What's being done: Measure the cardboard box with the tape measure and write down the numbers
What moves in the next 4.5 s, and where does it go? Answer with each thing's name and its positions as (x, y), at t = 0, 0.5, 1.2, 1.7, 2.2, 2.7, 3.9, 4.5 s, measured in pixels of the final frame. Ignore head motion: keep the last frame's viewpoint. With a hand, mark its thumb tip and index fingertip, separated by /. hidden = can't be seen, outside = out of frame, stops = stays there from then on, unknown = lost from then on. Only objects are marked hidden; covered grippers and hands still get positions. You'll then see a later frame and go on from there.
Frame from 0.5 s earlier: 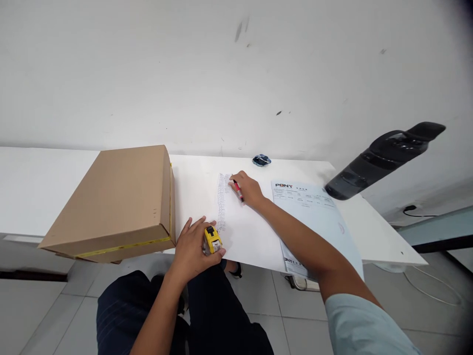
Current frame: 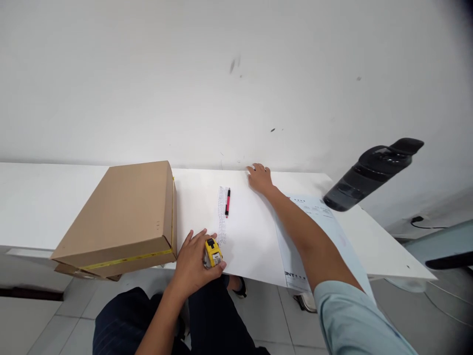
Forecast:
dark blue smartwatch: (260, 173) (260, 172) (247, 201) (248, 201) (249, 212) (262, 182) (255, 188) (255, 188)
yellow tape measure: (213, 251) (214, 253) (213, 249) (214, 250) (214, 250) (216, 251) (203, 329) (188, 236)
left hand: (219, 263)/(216, 239) (219, 262)/(216, 239) (220, 260)/(216, 237) (221, 259)/(216, 236) (222, 261)/(216, 238) (222, 262)/(217, 238) (223, 347)/(198, 289) (7, 297)/(41, 267)
right hand: (250, 177)/(245, 170) (261, 161)/(253, 167) (250, 195)/(245, 192) (249, 191)/(244, 193) (250, 191)/(245, 211) (264, 174)/(260, 176) outside/(188, 287) (180, 257)/(190, 212)

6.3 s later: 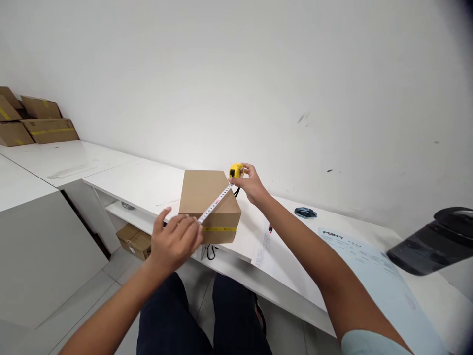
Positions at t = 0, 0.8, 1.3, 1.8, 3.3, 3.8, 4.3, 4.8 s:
red and black pen: (271, 228) (271, 228) (271, 228) (271, 228) (271, 228) (274, 218) (276, 216) (298, 223)
yellow tape measure: (236, 173) (206, 162) (208, 162) (233, 162) (303, 207) (290, 203) (296, 205) (296, 205)
left hand: (199, 225)/(199, 226) (228, 212)/(219, 215) (225, 217)/(218, 215) (205, 209)/(208, 206) (260, 260)/(263, 243) (282, 224)/(276, 222) (274, 217)/(281, 216) (267, 196)/(272, 201)
right hand: (228, 179)/(239, 163) (215, 169)/(217, 159) (216, 169)/(218, 158) (239, 172)/(245, 159) (294, 203)/(297, 210) (289, 203)/(291, 208) (284, 216)/(276, 208) (285, 208)/(280, 216)

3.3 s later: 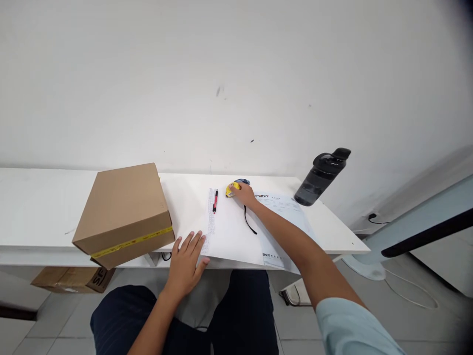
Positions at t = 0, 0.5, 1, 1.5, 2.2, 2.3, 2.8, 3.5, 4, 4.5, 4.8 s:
red and black pen: (215, 201) (217, 202) (220, 199) (236, 201) (235, 200) (235, 200) (236, 199) (237, 199) (238, 197) (235, 204) (220, 211)
left hand: (207, 255)/(207, 235) (221, 210)/(217, 209) (215, 204)/(222, 200) (202, 186)/(210, 189) (203, 186)/(214, 193) (203, 186)/(214, 193) (203, 186)/(214, 193) (204, 186)/(215, 194) (204, 186)/(215, 194) (203, 186)/(214, 194) (207, 186)/(216, 195)
right hand: (229, 185)/(233, 190) (226, 184)/(230, 188) (225, 198)/(217, 192) (222, 192)/(220, 201) (220, 198)/(226, 205) (220, 197)/(227, 205) (222, 196)/(227, 204) (222, 196)/(226, 204) (224, 195)/(229, 203) (224, 196)/(224, 200) (226, 201)/(218, 196)

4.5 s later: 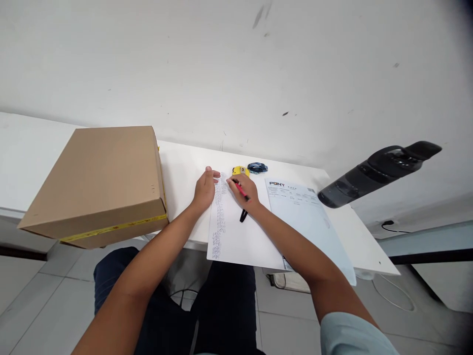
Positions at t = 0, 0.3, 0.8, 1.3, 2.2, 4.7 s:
red and black pen: (241, 189) (219, 199) stops
yellow tape measure: (240, 172) (240, 172) (236, 174) hidden (163, 199) (10, 304)
left hand: (208, 165)/(220, 176) (213, 166)/(221, 178) (220, 173)/(221, 175) (182, 280)/(185, 256) (10, 218)/(7, 212) unknown
right hand: (231, 180)/(230, 184) (232, 185)/(223, 178) (234, 177)/(236, 166) (198, 282)/(204, 226) (172, 192)/(183, 164) (107, 228)/(78, 211)

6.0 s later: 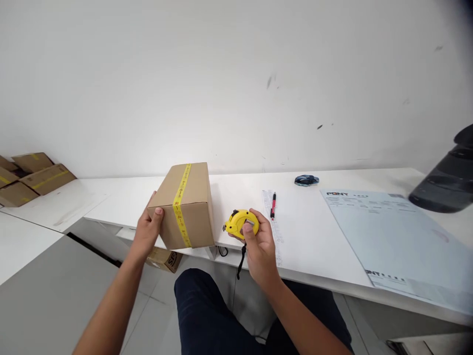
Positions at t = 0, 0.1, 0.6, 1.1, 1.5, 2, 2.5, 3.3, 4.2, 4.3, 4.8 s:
red and black pen: (273, 206) (273, 206) (273, 206) (273, 206) (273, 206) (273, 206) (273, 206) (275, 209) (307, 191) (310, 197) (315, 198)
yellow tape measure: (242, 225) (240, 225) (233, 224) (237, 216) (243, 182) (233, 183) (231, 179) (230, 184) (227, 187) (229, 186) (234, 184)
cardboard box with yellow tape: (185, 204) (188, 205) (200, 201) stops
left hand: (162, 206)/(161, 193) (163, 212)/(163, 198) (208, 252)/(191, 225) (166, 230)/(174, 222) (146, 220)/(151, 212) (179, 219)/(178, 203) (178, 217)/(177, 202) (179, 219)/(177, 205) (179, 219)/(179, 209) (181, 218)/(179, 208) (180, 217)/(180, 204)
right hand: (247, 223)/(248, 212) (245, 223)/(246, 211) (236, 221)/(235, 206) (241, 218)/(240, 195) (243, 180)/(239, 167) (237, 185)/(231, 168) (232, 176)/(227, 167) (277, 196)/(266, 196) (293, 190)/(289, 186) (295, 190)/(292, 185) (297, 189)/(294, 186)

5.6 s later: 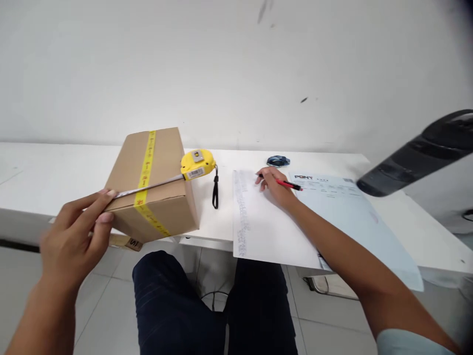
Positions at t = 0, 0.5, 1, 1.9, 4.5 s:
red and black pen: (281, 182) (272, 187) (269, 189) (270, 190) (267, 183)
yellow tape measure: (198, 165) hidden hidden (197, 175) hidden
right hand: (261, 171)/(259, 174) (252, 181)/(251, 181) (251, 183)/(250, 182) (251, 184)/(250, 183) (252, 186)/(252, 190)

